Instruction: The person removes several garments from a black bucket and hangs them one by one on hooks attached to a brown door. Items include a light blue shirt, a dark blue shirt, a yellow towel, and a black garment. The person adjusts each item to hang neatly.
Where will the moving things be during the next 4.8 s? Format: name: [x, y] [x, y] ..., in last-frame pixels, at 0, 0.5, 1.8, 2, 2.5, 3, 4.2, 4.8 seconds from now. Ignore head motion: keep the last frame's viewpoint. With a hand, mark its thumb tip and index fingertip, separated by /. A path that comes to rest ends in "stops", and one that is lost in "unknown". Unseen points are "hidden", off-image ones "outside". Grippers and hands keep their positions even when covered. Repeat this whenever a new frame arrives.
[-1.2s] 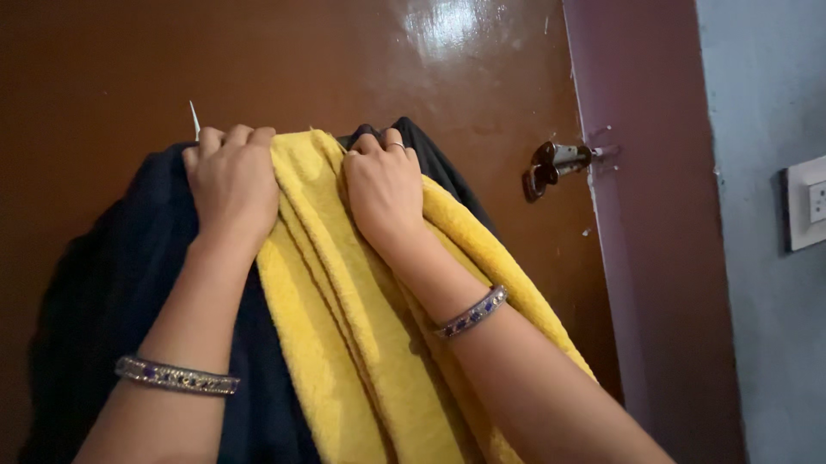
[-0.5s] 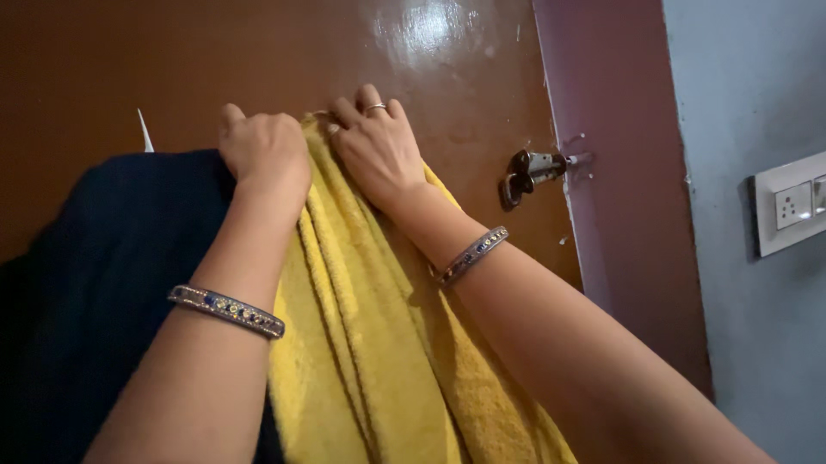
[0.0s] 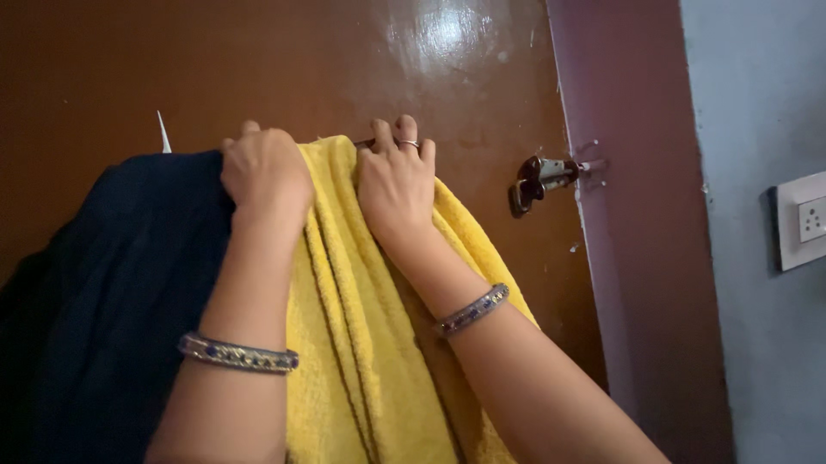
yellow towel: [381, 322] [382, 327] [423, 309] [421, 312] [409, 310] [412, 310] [439, 312] [450, 311]
left hand: [288, 160]/[280, 153] [287, 168]/[283, 168] [336, 156]/[334, 156] [325, 153]/[320, 157] [329, 162]/[324, 155] [336, 159]/[337, 160] [342, 172]/[344, 153] [354, 145]/[351, 148]
right hand: [369, 166]/[368, 159] [374, 201]/[366, 164] [397, 150]/[390, 131] [377, 150]/[388, 149] [364, 150]/[370, 158] [374, 167]/[377, 162] [426, 132]/[421, 119] [436, 174]/[408, 148]

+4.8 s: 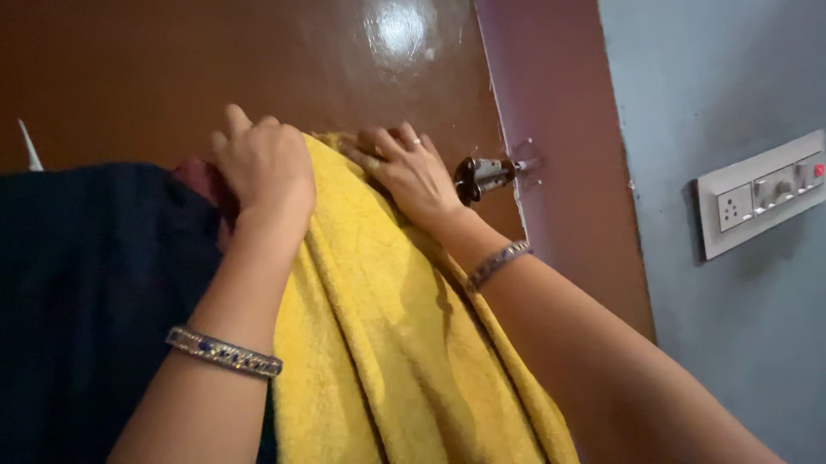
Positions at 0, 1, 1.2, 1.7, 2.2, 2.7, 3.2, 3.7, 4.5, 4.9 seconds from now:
yellow towel: [400, 322] [394, 319] [400, 321] [397, 327] [440, 400] stops
dark blue shirt: [97, 329] [97, 329] [97, 329] [97, 329] [97, 329] [97, 329] [97, 329] [97, 329] outside outside
left hand: [284, 141]/[282, 144] [292, 160]/[292, 148] [297, 192]/[289, 158] [322, 242]/[303, 200] [251, 287]/[207, 226] [202, 382]/[128, 296] outside/[50, 429] outside outside outside
right hand: [380, 171]/[346, 143] [377, 201]/[371, 205] [397, 175]/[380, 184] [360, 214]/[379, 167] [277, 286]/[283, 206] [202, 356]/[216, 255] outside/[104, 370] outside/[127, 419] outside outside

